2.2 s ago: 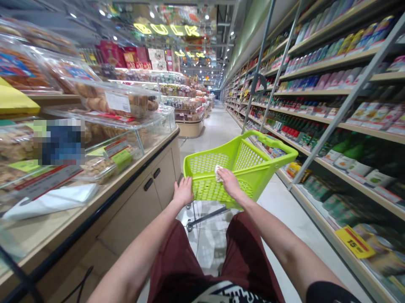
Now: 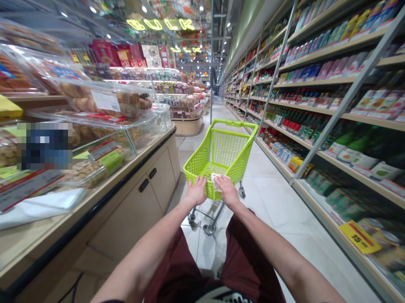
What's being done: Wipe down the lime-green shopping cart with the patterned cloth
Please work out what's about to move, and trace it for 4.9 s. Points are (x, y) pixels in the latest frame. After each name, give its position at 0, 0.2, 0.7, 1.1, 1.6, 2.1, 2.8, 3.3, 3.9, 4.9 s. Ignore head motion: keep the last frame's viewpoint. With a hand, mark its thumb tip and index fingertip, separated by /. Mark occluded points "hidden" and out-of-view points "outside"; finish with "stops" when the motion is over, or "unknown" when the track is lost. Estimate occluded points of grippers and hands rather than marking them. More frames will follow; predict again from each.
lime-green shopping cart: (221, 161) (221, 162) (222, 162) (220, 162) (217, 162) (216, 162) (217, 162) (217, 162) (222, 161) (232, 161)
small white patterned cloth: (216, 181) (220, 182) (213, 181) (221, 183) (206, 179) (211, 180) (197, 184) (209, 182) (227, 183) (251, 187)
left hand: (204, 196)/(206, 179) (206, 198)/(210, 180) (201, 194)/(203, 179) (197, 192)/(198, 178) (195, 196)/(197, 179) (192, 194)/(192, 179) (191, 206)/(191, 190) (198, 209)/(198, 193) (210, 208)/(212, 191) (231, 205)/(237, 190)
right hand: (226, 189)/(217, 179) (228, 192)/(220, 182) (219, 189)/(211, 180) (227, 190)/(220, 180) (212, 187)/(205, 176) (217, 190)/(211, 180) (200, 192)/(194, 188) (213, 193)/(206, 187) (229, 195)/(224, 188) (254, 195)/(250, 184)

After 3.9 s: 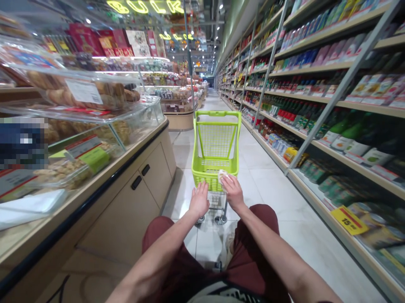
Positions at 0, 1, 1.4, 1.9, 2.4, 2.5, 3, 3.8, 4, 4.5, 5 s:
lime-green shopping cart: (216, 154) (226, 153) (227, 153) (223, 153) (220, 154) (219, 156) (217, 163) (207, 163) (203, 162) (197, 166) (199, 167)
small white patterned cloth: (222, 176) (246, 179) (237, 188) (231, 190) (229, 172) (225, 176) (248, 178) (236, 180) (246, 179) (224, 173) (227, 181)
left hand: (205, 202)/(207, 185) (226, 198)/(233, 183) (227, 198)/(233, 184) (222, 197)/(228, 183) (210, 187)/(212, 172) (209, 188)/(210, 175) (223, 197)/(226, 182) (213, 186)/(220, 171) (207, 182)/(214, 169) (219, 180)/(223, 166) (223, 177)/(224, 177)
right hand: (224, 189)/(218, 182) (249, 187)/(245, 177) (243, 195)/(236, 187) (234, 196)/(228, 188) (234, 179)/(229, 170) (229, 182)/(223, 173) (253, 181)/(247, 174) (240, 186)/(237, 177) (249, 187)/(244, 177) (228, 180)/(224, 171) (241, 191)/(237, 175)

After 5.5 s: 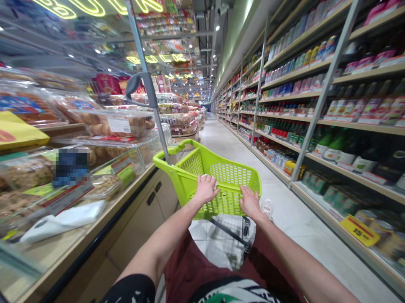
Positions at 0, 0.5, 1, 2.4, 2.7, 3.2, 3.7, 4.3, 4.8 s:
small white patterned cloth: (206, 178) (187, 170) (191, 171) (238, 185) (233, 182) (250, 188) (246, 183) (229, 185) (256, 179)
left hand: (217, 189)/(216, 182) (185, 171)/(187, 169) (191, 174)/(193, 172) (202, 190)/(203, 175) (203, 190)/(203, 175) (203, 190)/(203, 175) (203, 189)/(204, 175) (229, 189)/(229, 190) (215, 185)/(215, 177)
right hand: (243, 199)/(239, 187) (238, 199)/(234, 187) (239, 199)/(234, 187) (243, 192)/(237, 184) (233, 192)/(231, 182) (254, 196)/(248, 186) (248, 187)/(246, 183) (234, 189)/(231, 182) (260, 192)/(254, 181)

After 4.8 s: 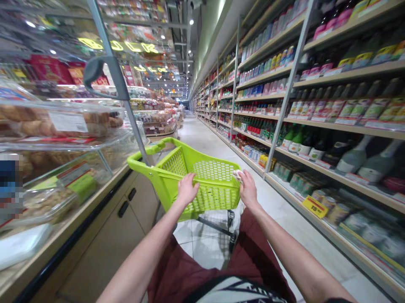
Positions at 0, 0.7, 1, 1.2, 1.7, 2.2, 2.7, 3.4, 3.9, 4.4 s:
lime-green shopping cart: (190, 178) (191, 179) (194, 180) (195, 184) (196, 185) (193, 189) (193, 189) (195, 180) (197, 180) (199, 179)
small white patterned cloth: (237, 174) (243, 183) (209, 182) (227, 177) (162, 150) (147, 151) (149, 150) (165, 177) (176, 184) (189, 196)
left hand: (198, 185)/(197, 176) (189, 191)/(188, 176) (195, 192)/(193, 177) (184, 188)/(182, 173) (163, 178)/(159, 163) (154, 181)/(152, 166) (153, 183)/(151, 167) (150, 186)/(153, 169) (163, 196)/(167, 181) (179, 203)/(182, 189)
right hand: (241, 187)/(236, 176) (246, 193)/(240, 182) (218, 190)/(209, 182) (230, 187)/(224, 176) (172, 159)/(160, 150) (158, 161)/(146, 159) (161, 157)/(149, 154) (174, 186)/(165, 183) (184, 189)/(176, 186) (194, 201)/(187, 197)

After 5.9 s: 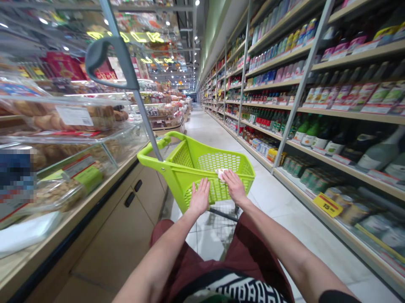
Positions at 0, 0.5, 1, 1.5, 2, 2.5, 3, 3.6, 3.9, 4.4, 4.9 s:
lime-green shopping cart: (199, 171) (200, 172) (199, 172) (198, 172) (199, 171) (199, 169) (206, 174) (209, 176) (210, 171) (209, 173) (205, 176)
small white patterned cloth: (221, 174) (228, 186) (235, 192) (244, 192) (255, 181) (246, 171) (221, 175) (204, 167) (222, 166) (185, 165) (172, 108)
left hand: (206, 198)/(210, 183) (217, 200)/(222, 186) (227, 200)/(232, 186) (238, 200)/(244, 188) (234, 198)/(239, 186) (211, 187)/(214, 173) (190, 182)/(191, 168) (186, 180)/(188, 165) (188, 181)/(191, 166) (169, 171)/(169, 161) (178, 173)/(178, 164)
right hand: (229, 184)/(221, 177) (234, 193)/(228, 188) (242, 198)/(236, 192) (249, 199)/(242, 193) (261, 191)/(254, 181) (253, 184)/(249, 173) (227, 183)/(217, 174) (212, 175)/(204, 167) (225, 173)/(218, 165) (194, 173)/(182, 164) (186, 126)/(171, 114)

